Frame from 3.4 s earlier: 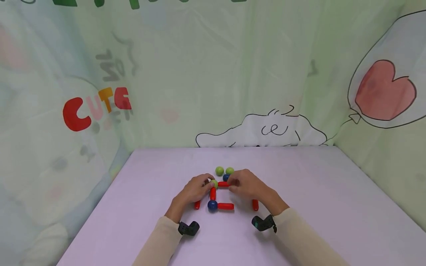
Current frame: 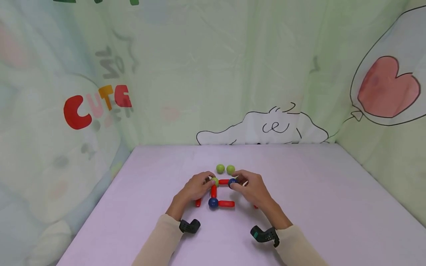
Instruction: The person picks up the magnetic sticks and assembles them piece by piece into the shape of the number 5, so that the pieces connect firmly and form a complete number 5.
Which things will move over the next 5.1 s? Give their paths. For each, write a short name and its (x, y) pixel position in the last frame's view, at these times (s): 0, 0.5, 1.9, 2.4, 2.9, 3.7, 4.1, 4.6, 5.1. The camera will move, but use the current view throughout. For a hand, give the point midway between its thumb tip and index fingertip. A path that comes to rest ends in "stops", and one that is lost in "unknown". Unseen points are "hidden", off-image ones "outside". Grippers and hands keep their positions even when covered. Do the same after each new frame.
blue magnetic ball: (232, 183) (239, 191) (238, 201) (239, 199) (240, 198) (240, 203) (240, 201) (240, 196) (239, 195)
right hand: (241, 179) (246, 190) (241, 207) (241, 204) (241, 202) (257, 189) (263, 192) (263, 196) (262, 199)

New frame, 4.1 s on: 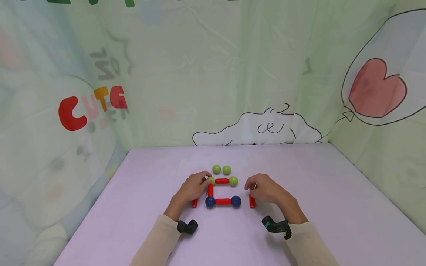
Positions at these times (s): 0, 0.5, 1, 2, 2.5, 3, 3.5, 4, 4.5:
red magnetic stick: (252, 201) (251, 202) (251, 205) (239, 209) stops
right hand: (258, 191) (258, 195) (258, 198) (244, 197) (244, 195) (245, 174) (239, 165) (235, 169) (234, 169)

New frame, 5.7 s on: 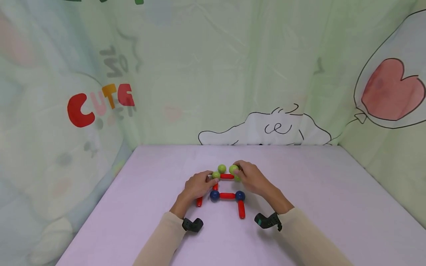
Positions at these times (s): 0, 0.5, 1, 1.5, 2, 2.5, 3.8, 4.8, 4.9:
green magnetic ball: (234, 169) (236, 182) (237, 197) (240, 213) (241, 222) (244, 222) stops
right hand: (242, 169) (244, 182) (245, 197) (248, 213) (250, 222) (251, 221) (249, 220) (246, 174) (243, 170)

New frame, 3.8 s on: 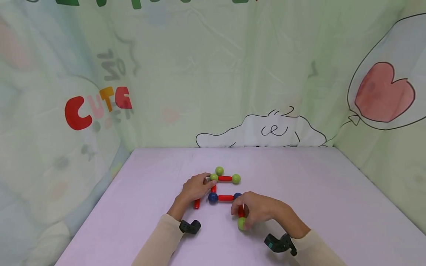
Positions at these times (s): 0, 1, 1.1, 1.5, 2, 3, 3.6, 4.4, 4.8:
green magnetic ball: (219, 171) (219, 171) (219, 171) (219, 171) (221, 172) (224, 169) (221, 175) (226, 181) (234, 184)
right hand: (247, 222) (243, 175) (240, 172) (230, 170) (230, 174) (230, 169) (228, 176) (233, 181) (241, 183)

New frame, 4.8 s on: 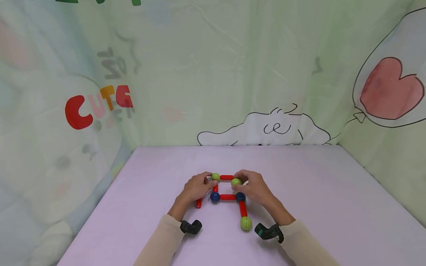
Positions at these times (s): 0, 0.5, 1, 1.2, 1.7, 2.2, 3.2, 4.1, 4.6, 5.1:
red magnetic stick: (198, 203) (198, 203) (198, 203) (198, 203) (198, 203) (199, 204) (199, 203) (210, 206) (219, 209) (227, 217)
left hand: (225, 179) (225, 179) (224, 178) (223, 178) (219, 185) (217, 194) (212, 199) (225, 205) (230, 210) (237, 218)
right hand: (243, 181) (243, 185) (244, 184) (247, 183) (250, 192) (250, 199) stops

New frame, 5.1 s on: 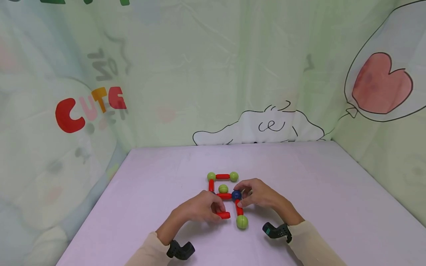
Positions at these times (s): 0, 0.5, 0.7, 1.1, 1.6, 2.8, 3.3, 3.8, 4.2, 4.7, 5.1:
green magnetic ball: (223, 189) (223, 189) (223, 189) (223, 189) (223, 189) (224, 189) (223, 187) (224, 185) (223, 187) (218, 197) (213, 204)
left hand: (232, 217) (236, 221) (237, 221) (238, 222) (238, 222) (237, 186) (237, 188) (239, 185) (238, 187) (233, 197) (228, 204)

